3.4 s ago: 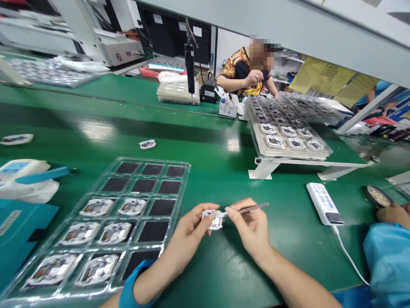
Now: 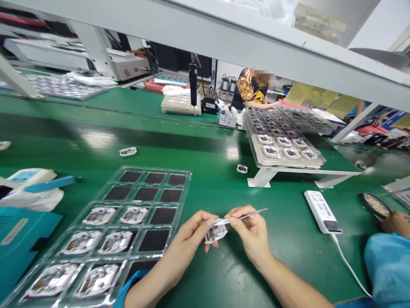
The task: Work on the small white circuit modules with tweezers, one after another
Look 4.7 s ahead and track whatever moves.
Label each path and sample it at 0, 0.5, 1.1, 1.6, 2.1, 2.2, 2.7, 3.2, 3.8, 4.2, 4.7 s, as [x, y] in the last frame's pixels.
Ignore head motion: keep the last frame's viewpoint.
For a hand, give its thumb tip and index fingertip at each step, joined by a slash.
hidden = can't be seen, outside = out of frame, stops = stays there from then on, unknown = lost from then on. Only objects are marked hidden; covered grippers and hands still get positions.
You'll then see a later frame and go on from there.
metal tweezers: [247, 215] [248, 232] [244, 222] [244, 222] [247, 223] [246, 226] [244, 220] [244, 221] [253, 223] [251, 238] [248, 250]
small white circuit module: [217, 231] [212, 234] [213, 232] [216, 230] [218, 228] [218, 228] [223, 229] [203, 158] [195, 157] stops
small white circuit module: [242, 169] [242, 169] [242, 169] [242, 169] [242, 169] [242, 169] [242, 169] [242, 169] [236, 176] [237, 237] [212, 238]
left hand: [216, 218]/[218, 228] [217, 220]/[217, 230] [218, 221]/[216, 231] [219, 220]/[216, 232] [219, 223]/[219, 227] [218, 222]/[218, 227] [222, 239]/[216, 226] [207, 157]/[206, 152] [227, 182]/[225, 175] [222, 233]/[220, 220] [220, 240]/[220, 229]
right hand: [230, 219]/[233, 219] [227, 232]/[227, 235] [225, 225]/[227, 225] [227, 225]/[227, 228] [227, 223]/[227, 226] [225, 226]/[226, 229] [227, 220]/[227, 223] [232, 219]/[232, 221] [239, 217]/[239, 220] [228, 233]/[228, 234] [226, 242]/[221, 244]

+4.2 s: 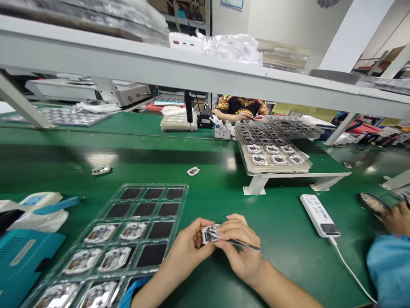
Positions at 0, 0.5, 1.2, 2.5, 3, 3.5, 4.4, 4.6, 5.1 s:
metal tweezers: [240, 243] [236, 254] [233, 246] [239, 220] [239, 216] [240, 217] [242, 221] [238, 221] [237, 218]
small white circuit module: [211, 234] [188, 236] [187, 234] [204, 220] stops
left hand: [217, 242]/[215, 230] [214, 249]/[215, 239] [218, 245]/[214, 234] [216, 228]/[216, 225] [215, 234]/[217, 228] [213, 235]/[216, 227] [210, 226]/[215, 225] [209, 225]/[217, 228] [212, 230]/[218, 229]
right hand: [219, 240]/[218, 241] [216, 247]/[211, 250] [210, 246]/[210, 249] [225, 223]/[226, 224] [224, 217]/[227, 220] [224, 219]/[228, 220] [225, 224]/[226, 222] [221, 225]/[223, 224] [222, 221]/[224, 223]

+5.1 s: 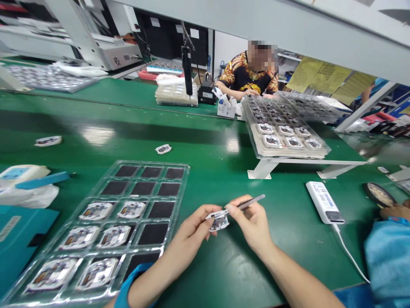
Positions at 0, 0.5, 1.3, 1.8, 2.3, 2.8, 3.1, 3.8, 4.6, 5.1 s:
metal tweezers: [245, 204] [244, 204] [245, 206] [247, 205] [245, 215] [248, 229] [246, 221] [247, 213] stops
left hand: [216, 215]/[222, 213] [219, 221]/[224, 214] [218, 223]/[225, 213] [212, 208]/[219, 210] [215, 209]/[217, 216] [217, 213]/[216, 223] [218, 212]/[216, 224] [218, 212]/[218, 223] [221, 220]/[222, 221] [219, 217]/[220, 217]
right hand: [228, 206]/[230, 208] [228, 205]/[232, 208] [230, 209]/[231, 210] [232, 206]/[233, 205] [227, 218]/[229, 218] [226, 229]/[224, 231] [227, 222]/[227, 224] [229, 215]/[229, 216] [226, 219]/[225, 222] [228, 216]/[227, 219]

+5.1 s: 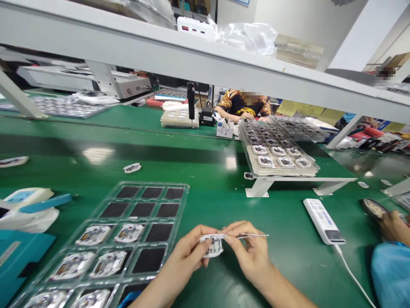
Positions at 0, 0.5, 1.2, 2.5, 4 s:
metal tweezers: [246, 235] [247, 232] [244, 238] [242, 239] [244, 225]
small white circuit module: [212, 246] [211, 244] [212, 243] [197, 168] [197, 168]
small white circuit module: [248, 175] [248, 175] [248, 175] [237, 175] [213, 237]
left hand: [218, 237]/[219, 239] [217, 235]/[218, 237] [217, 236]/[219, 234] [239, 174]/[237, 169] [221, 243]/[221, 229]
right hand: [227, 236]/[226, 239] [230, 233]/[230, 234] [225, 238]/[225, 240] [235, 244]/[233, 241] [230, 227]/[230, 229]

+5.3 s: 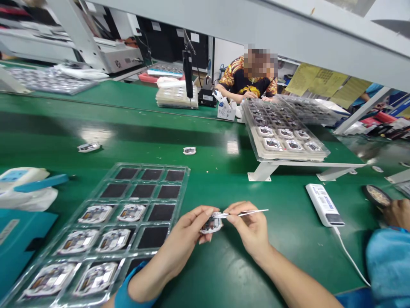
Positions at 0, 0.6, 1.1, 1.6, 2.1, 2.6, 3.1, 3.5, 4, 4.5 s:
metal tweezers: [245, 213] [245, 205] [245, 204] [246, 204] [246, 205] [248, 206] [246, 207] stops
left hand: [217, 208]/[220, 214] [221, 222]/[220, 214] [220, 224]/[222, 218] [221, 224]/[223, 215] [221, 225]/[223, 215] [221, 226]/[223, 213] [220, 223]/[222, 212] [220, 213]/[220, 213] [214, 210]/[222, 212] [219, 212]/[223, 214]
right hand: [227, 216]/[230, 216] [231, 207]/[233, 209] [229, 208]/[233, 209] [231, 206]/[234, 208] [231, 205]/[234, 208] [231, 208]/[234, 209] [230, 209]/[233, 211] [229, 211]/[230, 214] stops

